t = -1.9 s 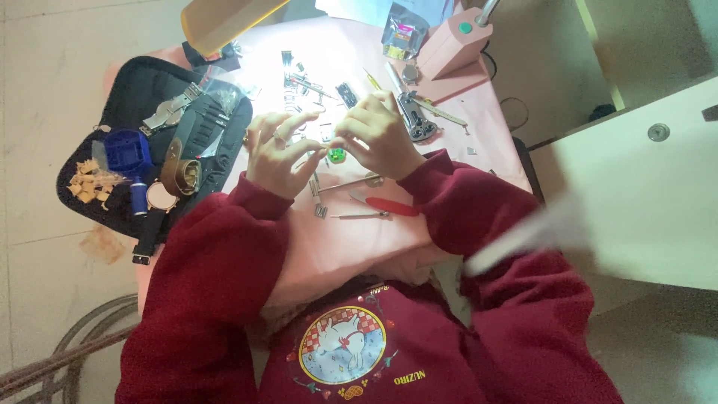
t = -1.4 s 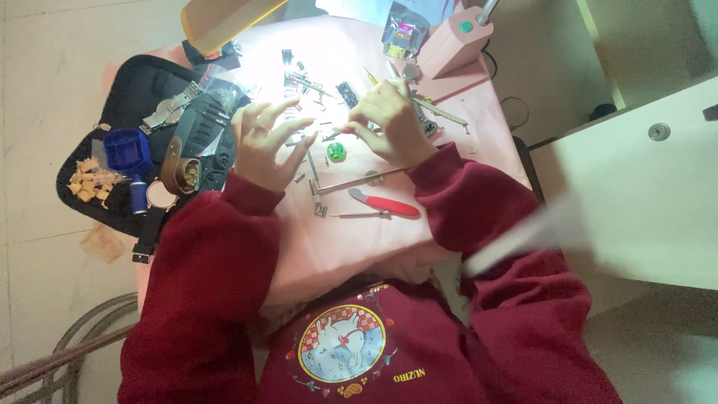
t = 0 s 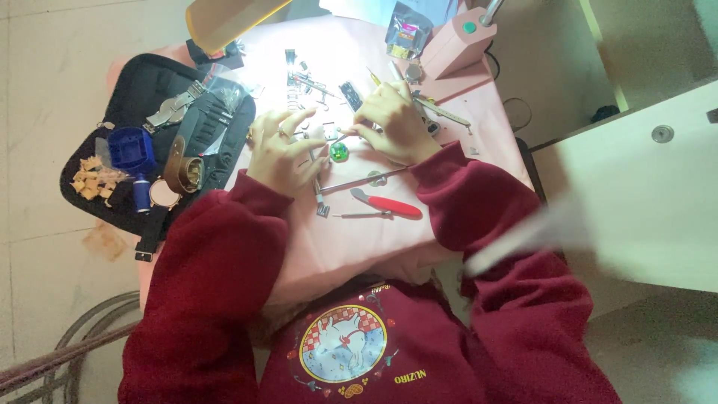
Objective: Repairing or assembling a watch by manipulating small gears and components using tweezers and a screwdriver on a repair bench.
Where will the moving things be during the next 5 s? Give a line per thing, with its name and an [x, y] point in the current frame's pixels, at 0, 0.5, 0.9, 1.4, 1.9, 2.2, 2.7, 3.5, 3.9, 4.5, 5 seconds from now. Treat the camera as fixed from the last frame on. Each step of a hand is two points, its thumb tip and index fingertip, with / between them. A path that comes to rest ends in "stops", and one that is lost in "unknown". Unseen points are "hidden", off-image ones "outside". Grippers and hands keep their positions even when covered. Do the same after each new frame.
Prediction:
left hand: [326, 153]/[322, 145] [327, 156]/[322, 146] [327, 155]/[323, 145] [317, 154]/[330, 143] [313, 159]/[334, 143] stops

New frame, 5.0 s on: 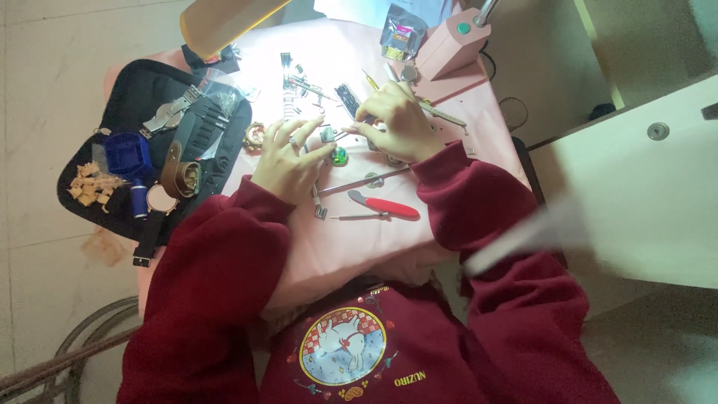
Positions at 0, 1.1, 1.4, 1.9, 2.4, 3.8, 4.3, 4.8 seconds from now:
metal tweezers: [351, 130] [350, 130] [350, 130] [351, 125] [350, 122] [348, 116] [351, 153] [351, 174]
left hand: [316, 157]/[332, 148] [319, 156]/[332, 149] [319, 156]/[333, 149] [319, 156]/[333, 148] [320, 155]/[335, 146] [321, 152]/[332, 143] [292, 139]/[306, 120] [297, 142]/[308, 121]
right hand: [355, 129]/[359, 122] [353, 130]/[357, 122] [352, 130]/[356, 122] [347, 126]/[356, 118] [344, 125]/[356, 118] [345, 120]/[352, 114] [341, 154]/[349, 150] [348, 178]/[355, 171]

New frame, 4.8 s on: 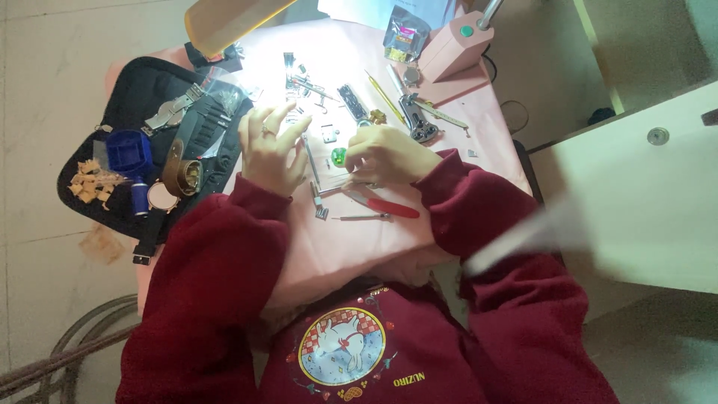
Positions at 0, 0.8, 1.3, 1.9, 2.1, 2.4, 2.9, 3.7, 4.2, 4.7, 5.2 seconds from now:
small precision screwdriver: [362, 217] [362, 217] [361, 218] [360, 223] [359, 225] [363, 224] [362, 225] [361, 228] [359, 228] [353, 224] [346, 217]
left hand: [299, 141]/[311, 121] [274, 120]/[279, 100] [281, 124]/[287, 113] [286, 128]/[292, 115] [290, 130]/[296, 117] [292, 131]/[298, 119] [293, 132]/[300, 120] stops
right hand: [349, 179]/[357, 171] [351, 206]/[346, 199] [360, 218]/[348, 214] [358, 225]/[347, 225] [358, 227]/[348, 225] [350, 226]/[342, 218] [351, 227]/[342, 221] [357, 230]/[343, 227] [357, 231]/[344, 230] [345, 229]/[337, 228] [335, 220]/[326, 211]

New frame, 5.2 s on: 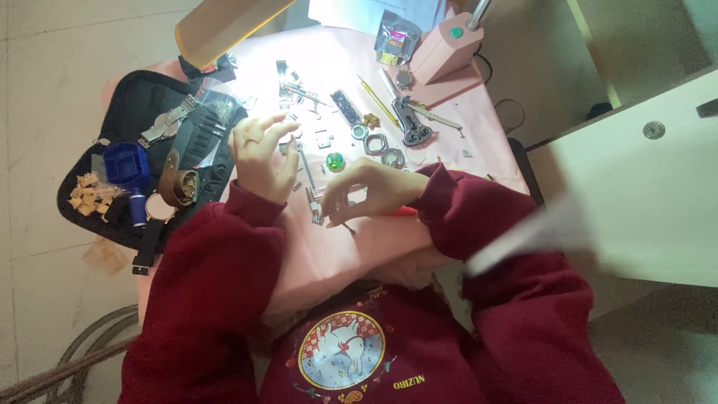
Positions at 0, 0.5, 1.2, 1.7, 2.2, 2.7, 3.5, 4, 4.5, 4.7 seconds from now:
small precision screwdriver: [341, 222] [340, 221] [337, 193] [339, 181] [324, 168] [328, 164] [336, 136] [337, 132] [335, 138] [335, 139]
right hand: [329, 226]/[320, 217] [333, 232]/[323, 223] [324, 190]/[311, 175] [322, 174]/[311, 167] [332, 155]/[313, 145] [326, 169]/[316, 143] [329, 145]/[323, 143] [324, 149]/[325, 140] [324, 151]/[330, 150] [323, 151]/[332, 151]

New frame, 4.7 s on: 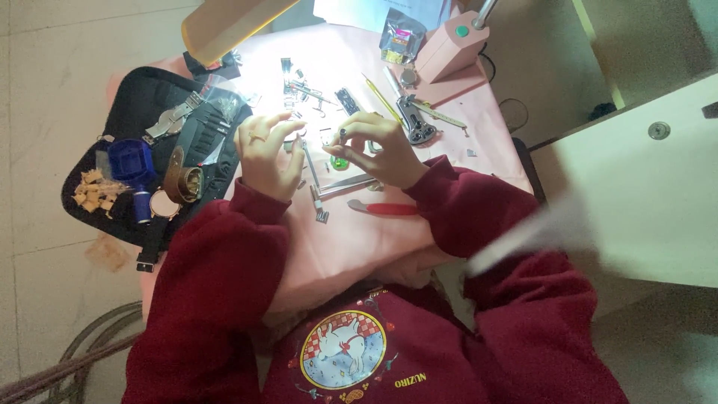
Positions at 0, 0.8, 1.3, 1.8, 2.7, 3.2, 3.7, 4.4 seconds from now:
left hand: [296, 138]/[302, 126] [298, 138]/[304, 127] [298, 140]/[305, 127] [298, 139]/[305, 127] [317, 150]/[304, 117] [324, 166]/[326, 159] [325, 167]/[327, 159] [325, 168]/[332, 162]

